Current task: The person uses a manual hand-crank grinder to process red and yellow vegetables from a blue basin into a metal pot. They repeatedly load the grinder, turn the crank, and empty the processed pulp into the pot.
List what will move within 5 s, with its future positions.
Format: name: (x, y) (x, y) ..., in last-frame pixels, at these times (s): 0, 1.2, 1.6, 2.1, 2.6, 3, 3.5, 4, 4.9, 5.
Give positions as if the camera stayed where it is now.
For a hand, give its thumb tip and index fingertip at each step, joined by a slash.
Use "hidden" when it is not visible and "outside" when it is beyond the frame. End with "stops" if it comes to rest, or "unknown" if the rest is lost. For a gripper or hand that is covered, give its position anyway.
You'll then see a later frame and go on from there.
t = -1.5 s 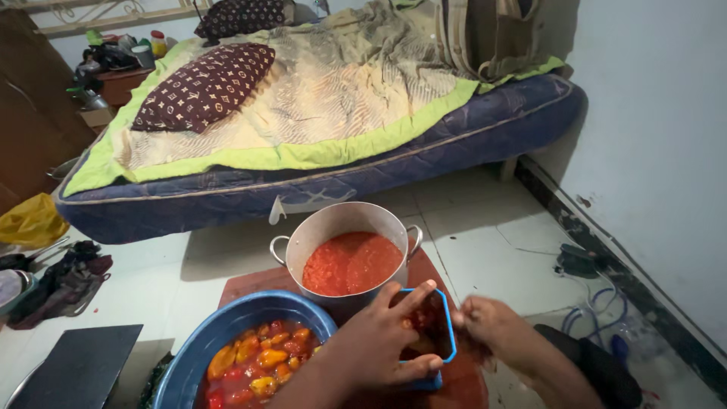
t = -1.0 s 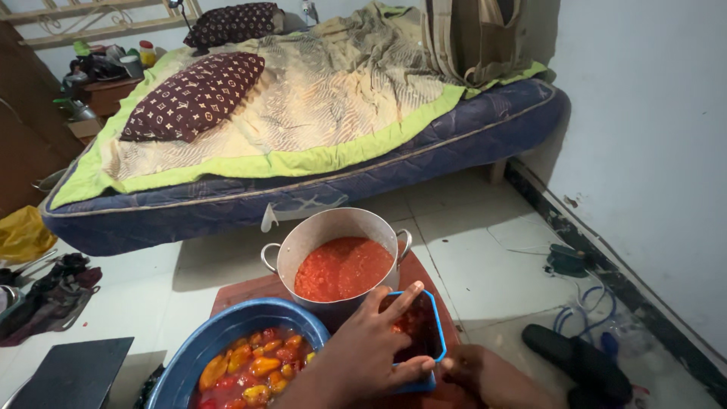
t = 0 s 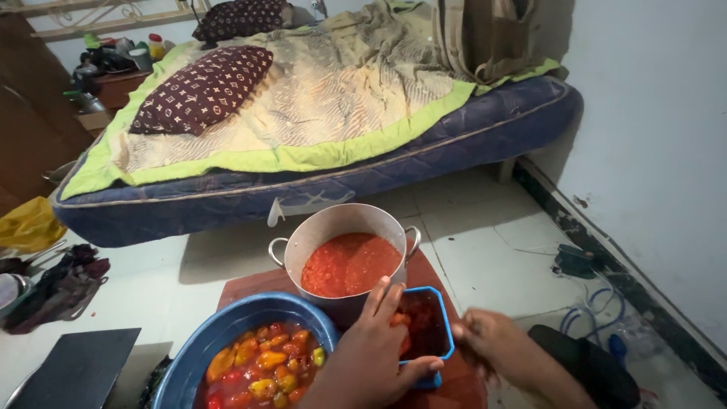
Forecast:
left hand: (440, 366)/(396, 350) (443, 372)/(399, 347) (441, 376)/(410, 324) (447, 375)/(399, 339) (443, 377)/(402, 342) (445, 378)/(403, 346) (446, 367)/(395, 330) (437, 369)/(399, 345) (435, 370)/(407, 320) (436, 372)/(397, 313)
right hand: (456, 331)/(463, 347) (439, 343)/(437, 350) (445, 302)/(446, 315) (452, 356)/(452, 362) (442, 335)/(441, 342) (452, 324)/(458, 337) (447, 348)/(444, 360) (436, 292)/(439, 303) (436, 322)/(436, 334) (436, 341)/(436, 353)

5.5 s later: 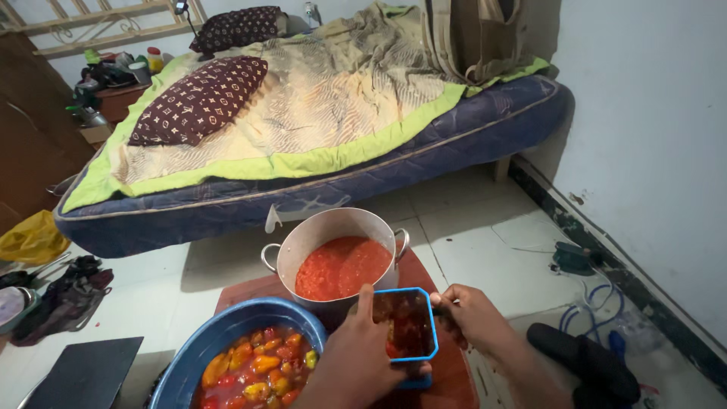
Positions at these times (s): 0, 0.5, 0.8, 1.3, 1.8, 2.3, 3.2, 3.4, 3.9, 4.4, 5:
left hand: (427, 372)/(401, 323) (424, 368)/(394, 336) (421, 369)/(395, 338) (424, 367)/(382, 343) (418, 371)/(401, 326) (423, 370)/(392, 345) (424, 364)/(381, 317) (422, 366)/(376, 336) (411, 369)/(371, 331) (414, 370)/(381, 345) (414, 368)/(384, 334)
right hand: (435, 298)/(442, 317) (443, 355)/(449, 369) (431, 297)/(432, 308) (437, 329)/(444, 342) (433, 336)/(437, 345) (439, 297)/(439, 308) (429, 318)/(432, 334) (437, 350)/(435, 366) (427, 319)/(430, 335) (433, 297)/(433, 307) (435, 305)/(440, 321)

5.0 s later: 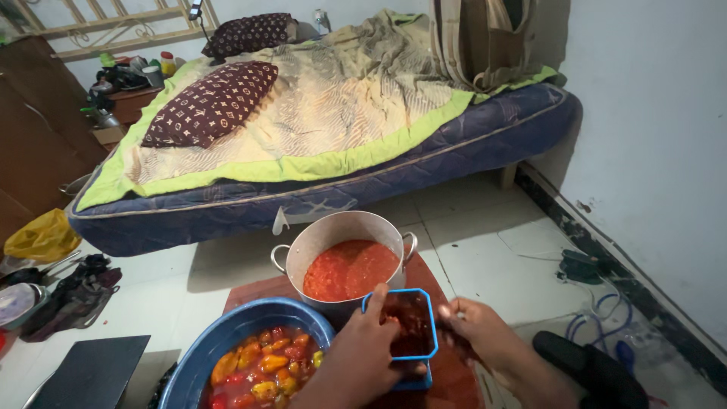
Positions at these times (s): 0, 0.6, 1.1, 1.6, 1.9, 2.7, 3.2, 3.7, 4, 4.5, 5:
left hand: (421, 375)/(392, 340) (422, 378)/(396, 339) (423, 377)/(395, 339) (424, 373)/(392, 344) (422, 373)/(387, 337) (419, 371)/(385, 323) (423, 371)/(383, 354) (408, 368)/(394, 327) (420, 373)/(389, 342) (425, 366)/(401, 335) (425, 369)/(393, 324)
right hand: (443, 313)/(447, 329) (442, 349)/(448, 362) (435, 354)/(427, 359) (431, 307)/(434, 317) (439, 345)/(436, 350) (431, 328)/(433, 337) (434, 300)/(438, 315) (438, 329)/(444, 349) (430, 302)/(432, 319) (449, 329)/(449, 339) (438, 353)/(438, 367)

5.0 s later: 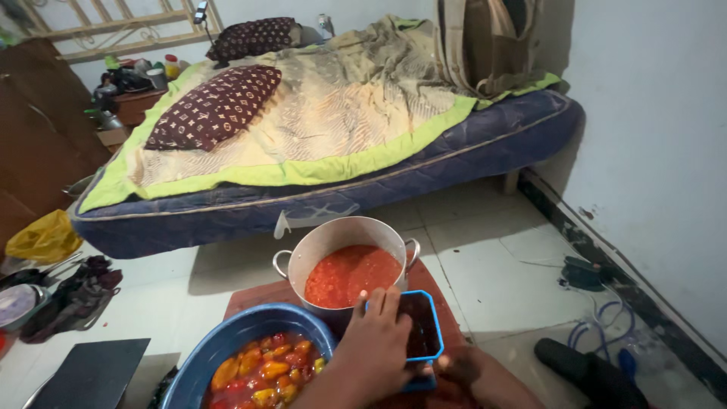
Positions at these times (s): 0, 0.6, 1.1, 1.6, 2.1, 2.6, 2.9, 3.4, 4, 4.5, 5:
blue hand-crank grinder: (417, 331) (414, 330) (412, 332) (412, 328) (407, 333) (409, 333) (405, 328) (419, 345) (418, 340) (427, 329) (357, 358)
left hand: (431, 372)/(399, 325) (427, 371)/(392, 342) (425, 372)/(397, 326) (424, 369)/(392, 344) (420, 372)/(392, 291) (417, 360)/(388, 322) (401, 350)/(385, 325) (387, 309)/(383, 313) (401, 352)/(388, 298) (439, 368)/(412, 292) (243, 383)/(239, 380)
right hand: (443, 356)/(442, 371) (434, 332)/(440, 345) (438, 310)/(438, 319) (443, 327)/(445, 341) (448, 348)/(450, 357) (444, 326)/(442, 338) (458, 312)/(456, 324) (461, 331)/(459, 342) (499, 343)/(500, 354) (556, 320)/(560, 330) (308, 397)/(304, 364)

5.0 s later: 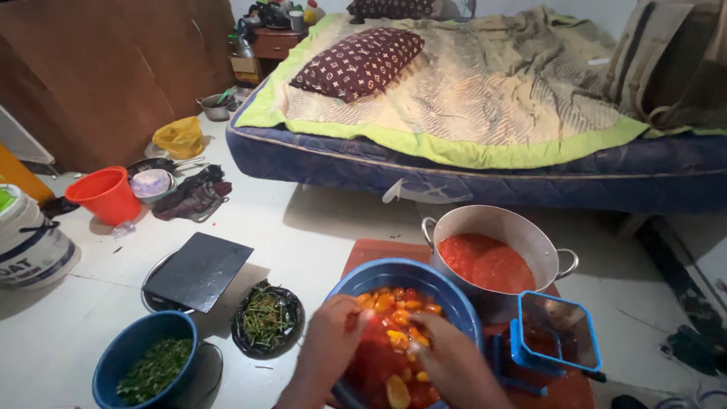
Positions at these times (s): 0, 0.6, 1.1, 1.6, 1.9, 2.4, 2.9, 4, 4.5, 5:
small red tomato piece: hidden hidden hidden (362, 316) (401, 323) (493, 319) (484, 322) stops
red tomato: hidden hidden hidden hidden hidden hidden hidden hidden (390, 301) (378, 313)
left hand: (365, 317)/(359, 313) (342, 331)/(351, 325) (339, 340)/(344, 335) (354, 309)/(361, 295) (341, 306)/(344, 287) (334, 309)/(338, 291) (325, 316)/(326, 288) (329, 332)/(338, 303) (333, 330)/(340, 315) (333, 332)/(340, 313)
right hand: (417, 346)/(413, 318) (394, 338)/(389, 326) (391, 326)/(393, 316) (360, 333)/(368, 298) (391, 316)/(391, 303) (504, 297)/(507, 288) (342, 320)/(338, 321) (381, 315)/(380, 291) (385, 316)/(388, 294) (376, 323)/(385, 302)

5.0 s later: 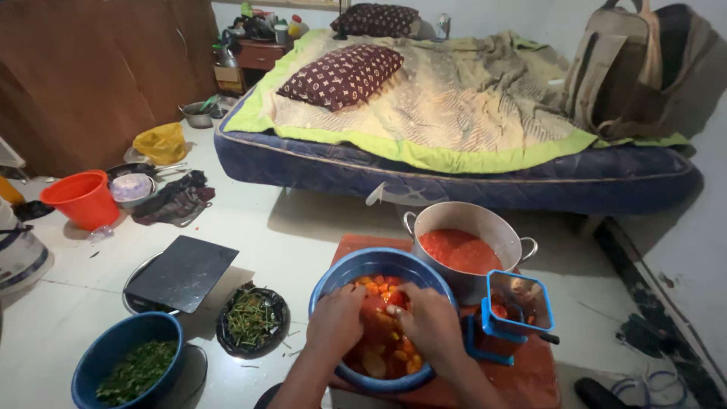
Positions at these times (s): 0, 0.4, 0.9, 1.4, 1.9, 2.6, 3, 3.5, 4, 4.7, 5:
red tomato: (399, 300) (452, 269) (515, 307) stops
orange pepper: hidden hidden hidden hidden hidden (384, 289) (386, 287) (407, 293) (419, 294) (475, 292) (503, 291)
left hand: (355, 317)/(362, 300) (363, 318)/(363, 302) (360, 311)/(363, 303) (364, 311)/(363, 299) (356, 308)/(366, 290) (374, 314)/(370, 288) (375, 309)/(371, 289) (354, 310)/(363, 285) (346, 303)/(359, 279) (362, 313)/(364, 298) (361, 315)/(366, 303)
right hand: (397, 310)/(405, 291) (452, 270)/(449, 265) (437, 280)/(439, 269) (393, 312)/(392, 303) (390, 308)/(383, 300) (392, 294)/(382, 280) (389, 291)/(385, 282) (390, 300)/(396, 287) (412, 295)/(418, 286) (476, 280)/(486, 263) (401, 298)/(402, 285)

